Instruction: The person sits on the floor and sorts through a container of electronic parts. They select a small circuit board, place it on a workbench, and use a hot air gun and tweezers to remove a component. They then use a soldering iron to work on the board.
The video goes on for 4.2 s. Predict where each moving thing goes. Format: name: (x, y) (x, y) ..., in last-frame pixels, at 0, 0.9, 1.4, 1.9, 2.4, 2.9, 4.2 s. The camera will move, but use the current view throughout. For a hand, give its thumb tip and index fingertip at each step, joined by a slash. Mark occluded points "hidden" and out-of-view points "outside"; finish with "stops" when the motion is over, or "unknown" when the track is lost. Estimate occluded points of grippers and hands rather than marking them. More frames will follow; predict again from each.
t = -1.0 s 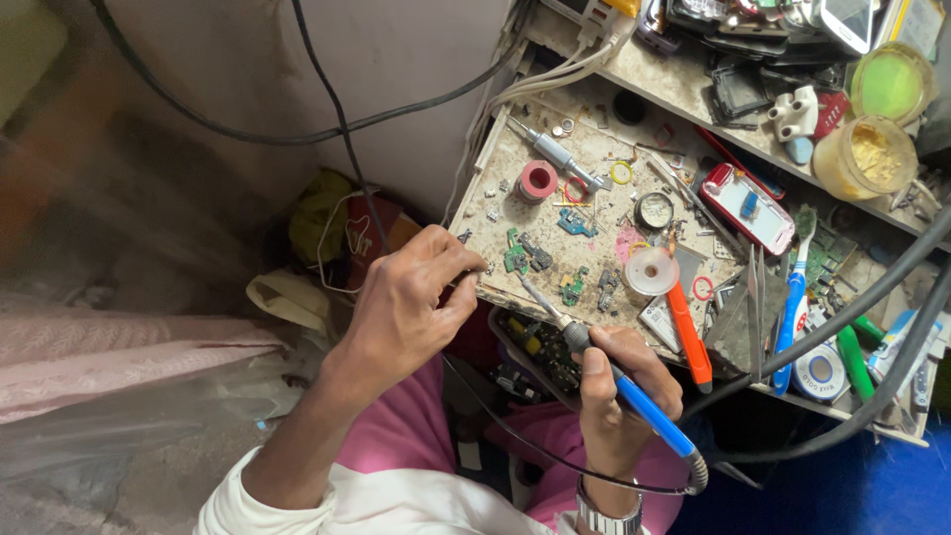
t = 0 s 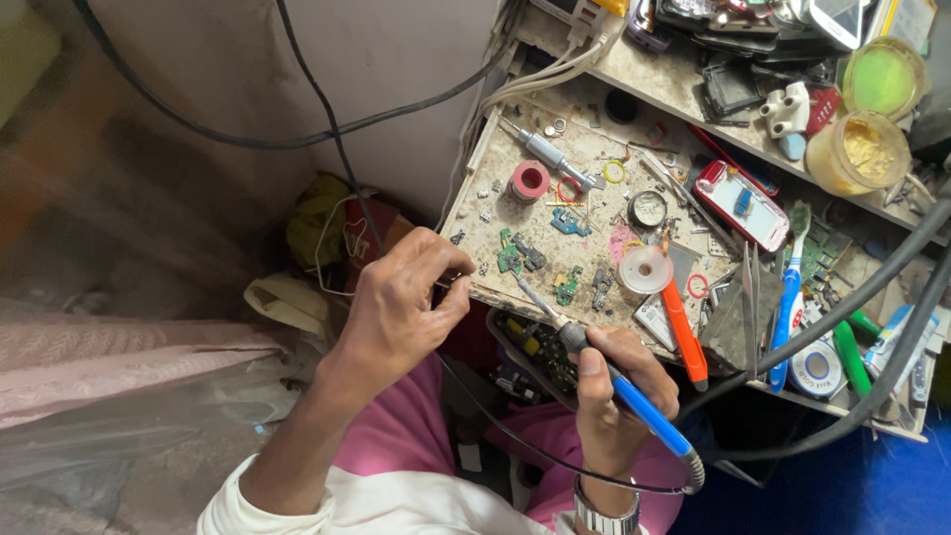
blue-handled soldering iron: (606, 369) (604, 368) (614, 362) (618, 365) (665, 412) (641, 421) (704, 449)
left hand: (466, 280)/(464, 264) (467, 278)/(467, 261) (485, 271)/(480, 262) (459, 281)/(466, 263) (461, 342)/(471, 322) (477, 428)/(499, 410) (639, 278)/(647, 249)
right hand: (590, 352)/(594, 330) (590, 353)/(594, 331) (604, 346)/(607, 329) (608, 348)/(608, 328) (658, 391)/(674, 368) (624, 384)/(641, 372) (675, 402)/(708, 398)

